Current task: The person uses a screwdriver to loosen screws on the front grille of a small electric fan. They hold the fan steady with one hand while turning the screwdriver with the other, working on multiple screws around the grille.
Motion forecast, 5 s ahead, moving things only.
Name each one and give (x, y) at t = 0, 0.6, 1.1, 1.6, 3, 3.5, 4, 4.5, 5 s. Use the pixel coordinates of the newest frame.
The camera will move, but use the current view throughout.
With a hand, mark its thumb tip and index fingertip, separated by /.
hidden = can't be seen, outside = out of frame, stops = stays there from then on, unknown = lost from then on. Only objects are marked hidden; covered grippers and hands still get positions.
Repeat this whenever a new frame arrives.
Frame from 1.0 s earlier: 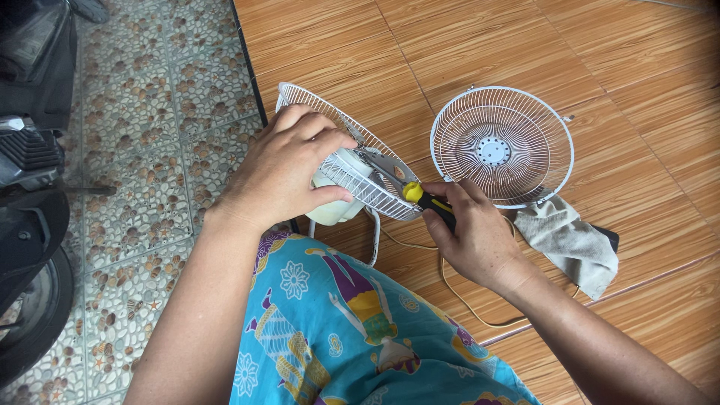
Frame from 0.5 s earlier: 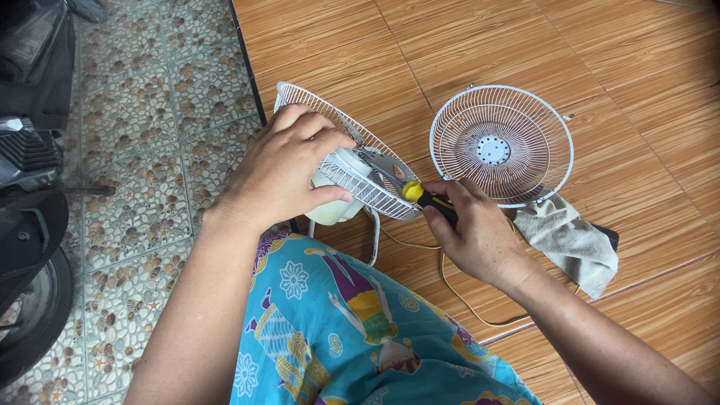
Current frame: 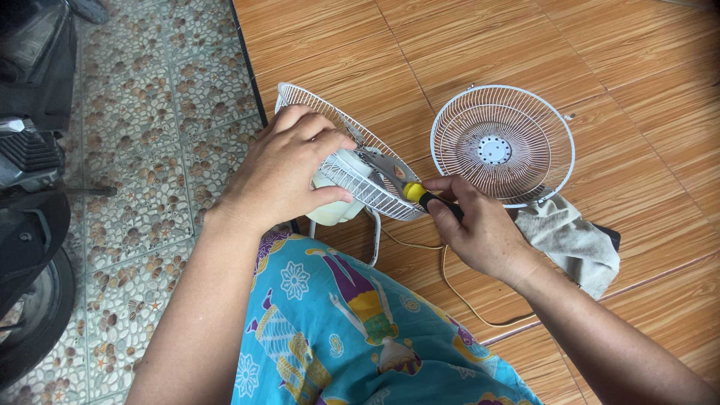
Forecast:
right hand: (432, 206)/(431, 186) (431, 209)/(426, 188) (431, 207)/(427, 190) (427, 204)/(423, 190) (428, 210)/(428, 184) (424, 232)/(430, 189) (434, 212)/(436, 187) stops

